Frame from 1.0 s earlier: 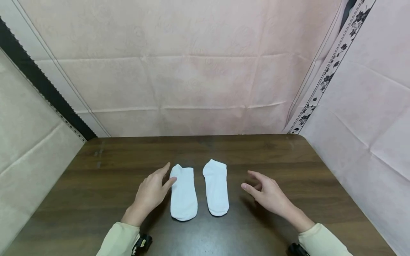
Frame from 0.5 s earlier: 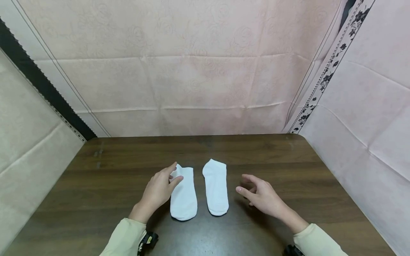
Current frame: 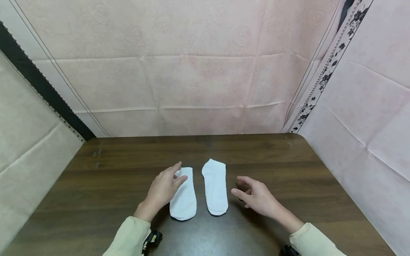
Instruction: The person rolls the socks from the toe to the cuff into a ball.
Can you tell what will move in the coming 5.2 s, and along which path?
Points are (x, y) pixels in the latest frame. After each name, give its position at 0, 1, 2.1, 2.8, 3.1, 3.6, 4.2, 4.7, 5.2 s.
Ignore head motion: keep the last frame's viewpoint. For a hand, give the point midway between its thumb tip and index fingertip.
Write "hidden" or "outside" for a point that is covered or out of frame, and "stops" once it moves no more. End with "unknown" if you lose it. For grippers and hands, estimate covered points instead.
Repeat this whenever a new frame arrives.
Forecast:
left hand: (183, 170) (190, 169) (197, 169) (202, 168) (203, 167) (204, 167) (206, 170) stops
right hand: (232, 185) (228, 188) (225, 193) (223, 195) (223, 197) (222, 198) (222, 200) (222, 203) (222, 204)

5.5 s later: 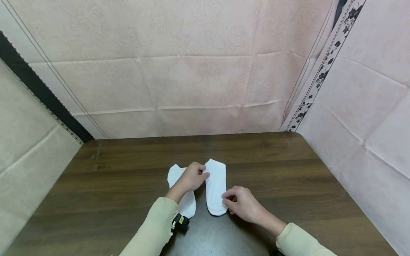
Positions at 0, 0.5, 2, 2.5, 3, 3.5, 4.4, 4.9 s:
white ankle sock: (216, 187) (218, 187) (220, 187) (215, 184) (206, 184) (198, 183) (184, 184) (180, 186)
left hand: (207, 171) (209, 170) (211, 163) (205, 160) (195, 159) (187, 159) (174, 159) (171, 163)
right hand: (220, 202) (222, 201) (227, 192) (220, 196) (213, 196) (205, 195) (191, 195) (187, 196)

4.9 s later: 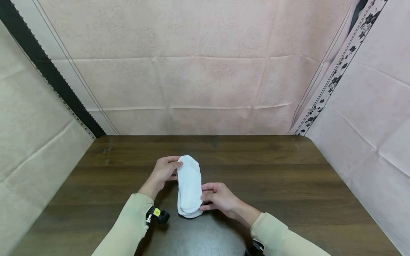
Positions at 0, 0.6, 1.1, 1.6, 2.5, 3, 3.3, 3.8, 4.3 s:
white ankle sock: (181, 210) (181, 210) (181, 210) (181, 210) (189, 217) stops
left hand: (181, 161) (179, 163) (179, 166) (179, 166) (186, 202) (185, 215) (185, 218) (186, 216) (186, 213)
right hand: (196, 194) (197, 197) (195, 199) (197, 196) (194, 212) stops

